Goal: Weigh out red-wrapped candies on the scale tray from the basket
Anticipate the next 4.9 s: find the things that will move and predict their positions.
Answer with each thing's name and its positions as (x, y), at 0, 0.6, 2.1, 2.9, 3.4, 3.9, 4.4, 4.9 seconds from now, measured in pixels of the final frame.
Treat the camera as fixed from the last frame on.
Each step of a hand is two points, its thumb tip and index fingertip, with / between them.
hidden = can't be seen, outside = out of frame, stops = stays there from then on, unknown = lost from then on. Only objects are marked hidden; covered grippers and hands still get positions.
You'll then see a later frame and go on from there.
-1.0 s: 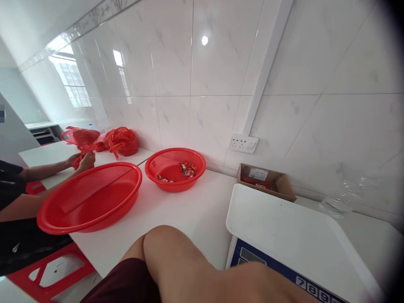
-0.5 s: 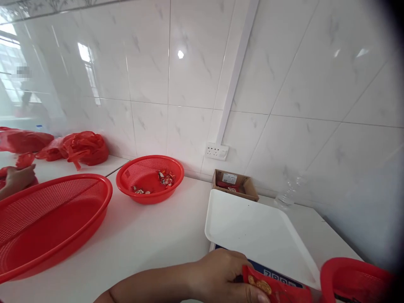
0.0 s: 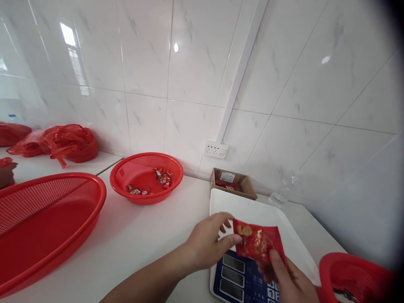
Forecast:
red square packet with gold print: (259, 242) (242, 217) (253, 224) stops
left hand: (241, 238)/(237, 226) (224, 220)/(220, 199) (240, 236)/(241, 229) (275, 258)/(274, 251) (271, 252)/(270, 246) (272, 253)/(270, 248) (271, 254)/(271, 247) (272, 258)/(273, 251)
right hand: (269, 247)/(260, 258) (233, 226)/(240, 214) (359, 269)/(347, 252) outside outside unknown

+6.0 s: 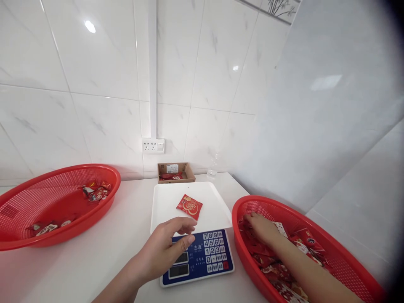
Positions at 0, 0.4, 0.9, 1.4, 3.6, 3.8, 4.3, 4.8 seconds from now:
long red and white snack packet: hidden hidden (218, 240) (189, 237) (167, 205) (161, 202) (161, 202) (181, 216)
small dark red candy packet: hidden hidden (230, 245) (203, 250) (211, 224) (204, 216) (198, 203) (191, 209)
left hand: (191, 234)/(196, 227) (192, 236)/(196, 227) (200, 238)/(205, 228) (187, 217)/(192, 215) (158, 198)/(159, 201) (151, 195)/(152, 198) (150, 196)/(152, 198) (174, 225)/(172, 214)
right hand: (254, 226)/(244, 221) (256, 226)/(248, 223) (221, 237)/(218, 227) (192, 245)/(193, 238) (202, 219)/(211, 213) (202, 203)/(213, 193) (193, 214)/(195, 205) (195, 211)/(193, 207)

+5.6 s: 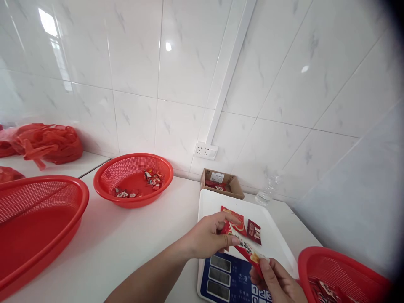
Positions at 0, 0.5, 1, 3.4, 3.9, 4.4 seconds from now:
long red and white snack packet: (244, 247) (244, 260) (248, 253) (231, 232) (228, 230) (234, 234)
left hand: (244, 240)/(239, 226) (237, 222)/(236, 218) (247, 235)/(251, 239) (236, 216)/(237, 227) (234, 215)/(236, 223) (244, 226)/(240, 234)

